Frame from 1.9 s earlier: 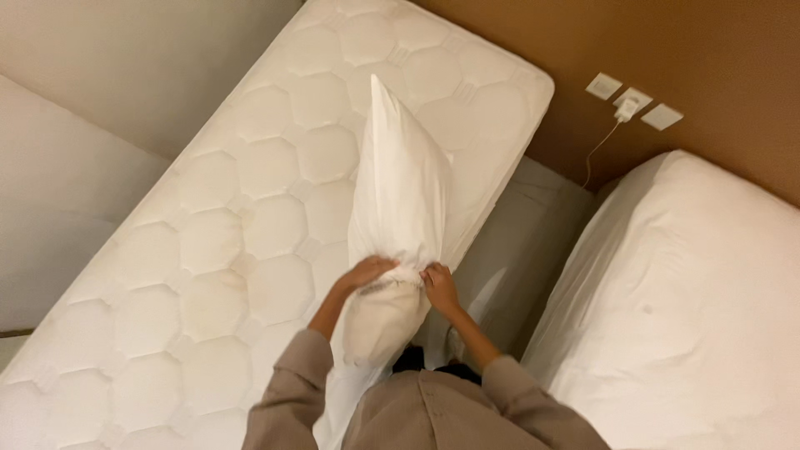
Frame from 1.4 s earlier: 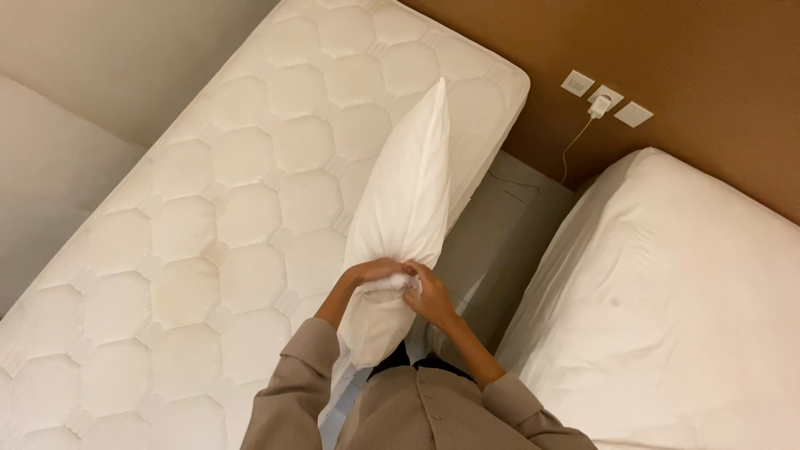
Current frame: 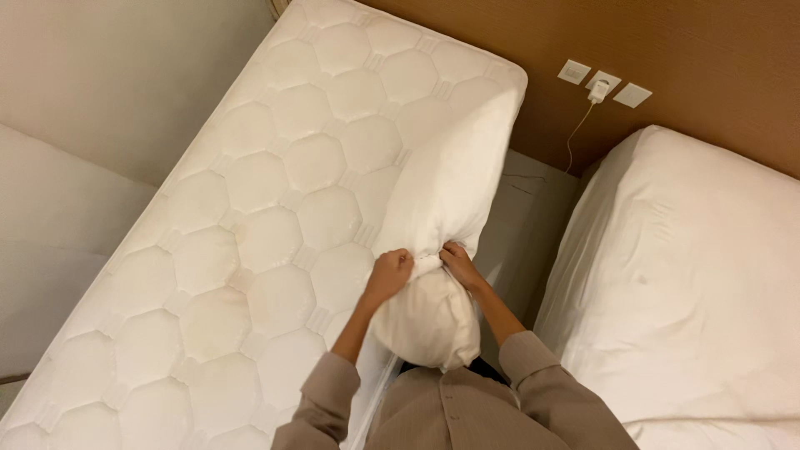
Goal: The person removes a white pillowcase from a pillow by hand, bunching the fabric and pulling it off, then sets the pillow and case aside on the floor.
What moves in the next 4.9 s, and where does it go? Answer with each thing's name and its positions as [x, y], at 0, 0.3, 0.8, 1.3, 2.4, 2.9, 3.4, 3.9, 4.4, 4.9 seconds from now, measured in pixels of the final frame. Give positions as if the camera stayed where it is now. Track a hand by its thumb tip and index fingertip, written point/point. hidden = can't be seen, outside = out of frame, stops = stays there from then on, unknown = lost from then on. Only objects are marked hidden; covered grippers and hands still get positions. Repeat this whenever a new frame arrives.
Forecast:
white pillowcase: [448, 181] [424, 216] [427, 220] [438, 211] [443, 205] [437, 190] [359, 201] [359, 210] [374, 206] [388, 197]
cream pillow: [429, 297] [383, 304] [390, 309] [417, 300] [432, 295] [421, 283] [388, 289] [387, 298] [420, 291] [433, 289]
left hand: [411, 261]/[412, 265] [418, 274]/[420, 264] [386, 285]/[390, 270] [397, 265]/[388, 252] [424, 261]/[414, 244] [394, 224]/[392, 231] [372, 270]/[369, 271] [378, 262]/[378, 260] [398, 292]/[386, 281] [396, 262]/[405, 260]
right hand: [437, 254]/[429, 252] [442, 272]/[444, 274] [423, 289]/[424, 280] [463, 252]/[459, 252] [457, 254]/[463, 250] [437, 222]/[440, 221] [399, 252]/[400, 247] [388, 260]/[379, 255] [440, 241]/[433, 233] [448, 255]/[440, 247]

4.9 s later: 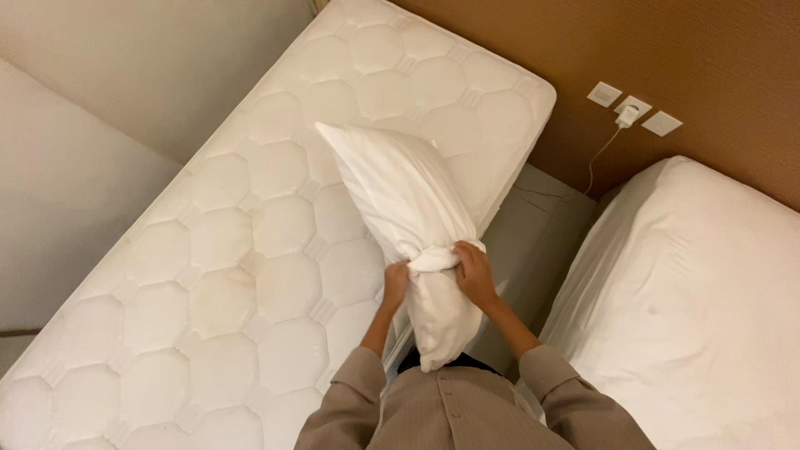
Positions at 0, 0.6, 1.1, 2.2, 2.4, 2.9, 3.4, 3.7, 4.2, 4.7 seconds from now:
white pillowcase: [406, 198] [413, 188] [395, 193] [377, 200] [376, 196] [378, 202] [370, 188] [342, 231] [326, 233] [309, 231]
cream pillow: [440, 294] [441, 290] [425, 288] [398, 285] [398, 282] [399, 284] [429, 275] [398, 310] [385, 316] [386, 308]
left hand: [406, 262]/[415, 262] [435, 264]/[423, 254] [396, 243]/[402, 240] [393, 280]/[389, 240] [395, 276]/[391, 237] [399, 281]/[392, 242] [392, 277]/[375, 249] [356, 310]/[337, 293] [351, 298]/[355, 286] [349, 295]/[354, 277]
right hand: [459, 261]/[452, 252] [457, 244]/[460, 249] [422, 245]/[420, 237] [424, 235]/[424, 239] [434, 255]/[444, 245] [442, 254]/[444, 249] [412, 261]/[412, 251] [361, 307]/[367, 296] [389, 294]/[378, 270] [379, 251]/[376, 260]

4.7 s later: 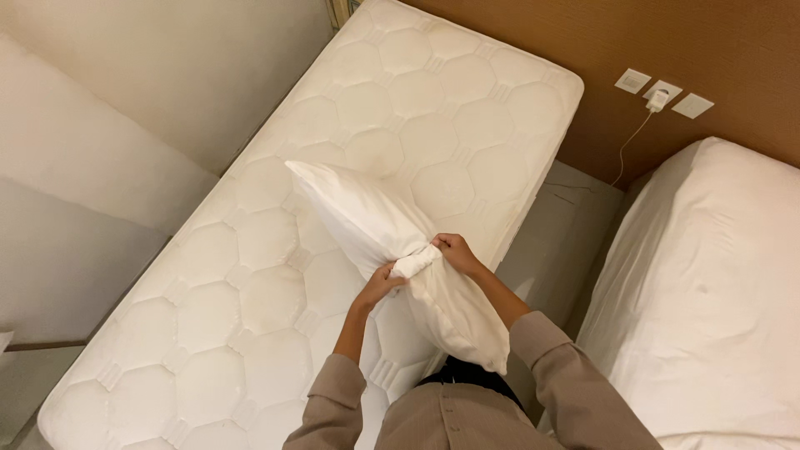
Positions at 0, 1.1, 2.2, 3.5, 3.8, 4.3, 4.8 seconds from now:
white pillowcase: [365, 222] [455, 222] [460, 213] [449, 208] [418, 211] [417, 210] [420, 216]
cream pillow: [444, 294] [422, 307] [431, 294] [424, 291] [408, 297] [407, 300] [407, 305]
left hand: [408, 282]/[410, 265] [385, 266]/[378, 253] [420, 236]/[413, 243] [393, 234]/[396, 238] [370, 236]/[362, 242] [419, 261]/[413, 231] [444, 265]/[444, 260]
right hand: [432, 240]/[430, 248] [443, 299]/[451, 284] [462, 256]/[461, 265] [436, 228]/[436, 238] [436, 236]/[439, 242] [438, 277]/[448, 251] [467, 272]/[466, 268]

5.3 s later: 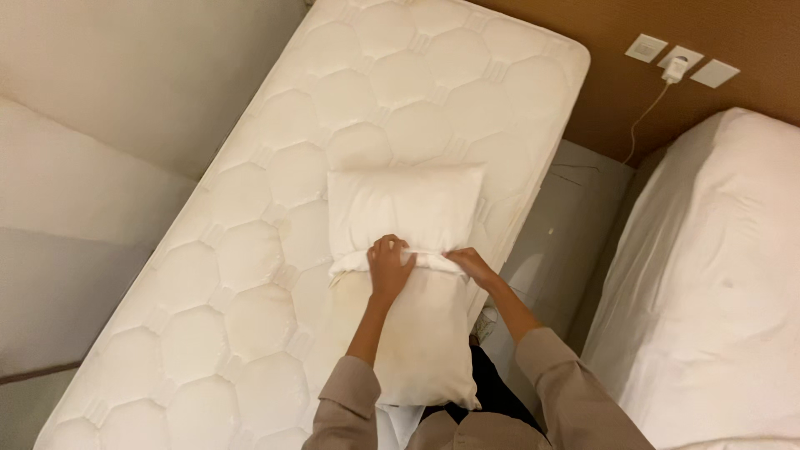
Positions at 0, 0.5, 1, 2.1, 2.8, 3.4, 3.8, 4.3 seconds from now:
left hand: [414, 256]/[406, 249] [374, 258]/[371, 258] [368, 266]/[350, 254] [368, 273]/[366, 262] [368, 255]/[378, 260] [395, 280]/[378, 257] [408, 279]/[381, 247] [403, 285]/[383, 254]
right hand: [444, 255]/[443, 258] [407, 272]/[409, 259] [412, 246]/[418, 256] [419, 238]/[423, 242] [427, 264]/[429, 268] [440, 290]/[454, 275] [447, 268]/[451, 256] [442, 247]/[441, 248]

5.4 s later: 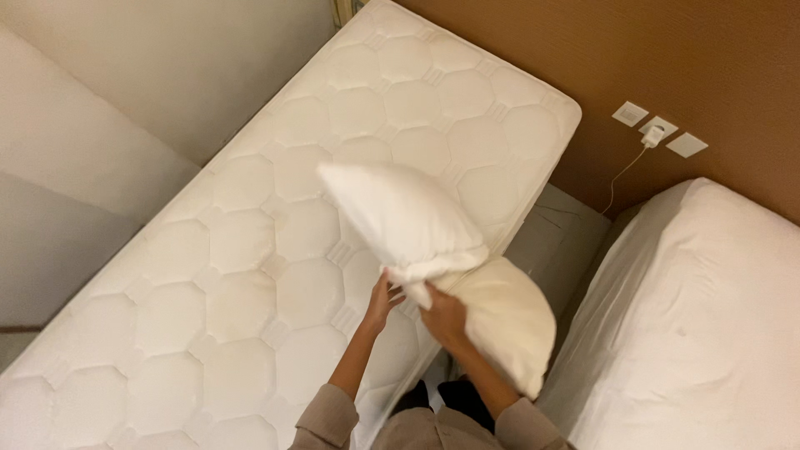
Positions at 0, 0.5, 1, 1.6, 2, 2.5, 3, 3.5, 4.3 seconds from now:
white pillowcase: [406, 222] [387, 256] [380, 253] [377, 241] [372, 242] [370, 246] [365, 245] [358, 241] [361, 235]
cream pillow: [481, 302] [440, 342] [434, 340] [424, 331] [422, 332] [419, 330] [423, 328] [418, 320] [416, 317]
left hand: [387, 265]/[395, 269] [376, 318]/[368, 321] [394, 337]/[383, 318] [380, 290]/[383, 288] [363, 282]/[366, 292] [383, 312]/[358, 292] [392, 281]/[394, 267] [385, 263]/[386, 268] [366, 283]/[361, 281]
right hand: [422, 303]/[424, 282] [430, 320]/[423, 314] [412, 301]/[407, 299] [392, 260]/[393, 268] [382, 276]/[381, 266] [415, 288]/[411, 271] [428, 267]/[428, 254] [424, 240]/[421, 240] [411, 249]/[409, 244]

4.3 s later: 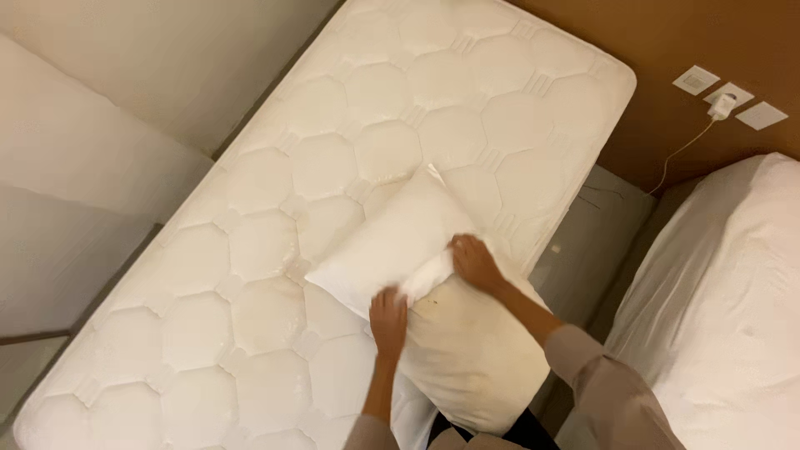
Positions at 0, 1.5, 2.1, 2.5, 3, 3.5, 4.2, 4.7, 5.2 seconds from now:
white pillowcase: [398, 241] [395, 252] [395, 263] [415, 240] [415, 236] [415, 227] [431, 232] [423, 227] [422, 225]
cream pillow: [462, 331] [459, 339] [465, 336] [424, 337] [423, 341] [419, 336] [434, 340] [429, 333] [424, 327]
left hand: [406, 295]/[399, 292] [379, 293]/[391, 289] [427, 323]/[390, 326] [363, 307]/[340, 299] [425, 290]/[423, 268] [437, 282]/[430, 255] [446, 255]/[434, 266] [409, 259]/[404, 259] [381, 264]/[379, 249]
right hand: [453, 254]/[450, 248] [403, 271]/[409, 271] [479, 281]/[490, 280] [468, 335]/[475, 331] [468, 300]/[467, 288] [478, 280]/[478, 268] [472, 255]/[480, 268] [461, 262]/[459, 257] [407, 265]/[404, 240]

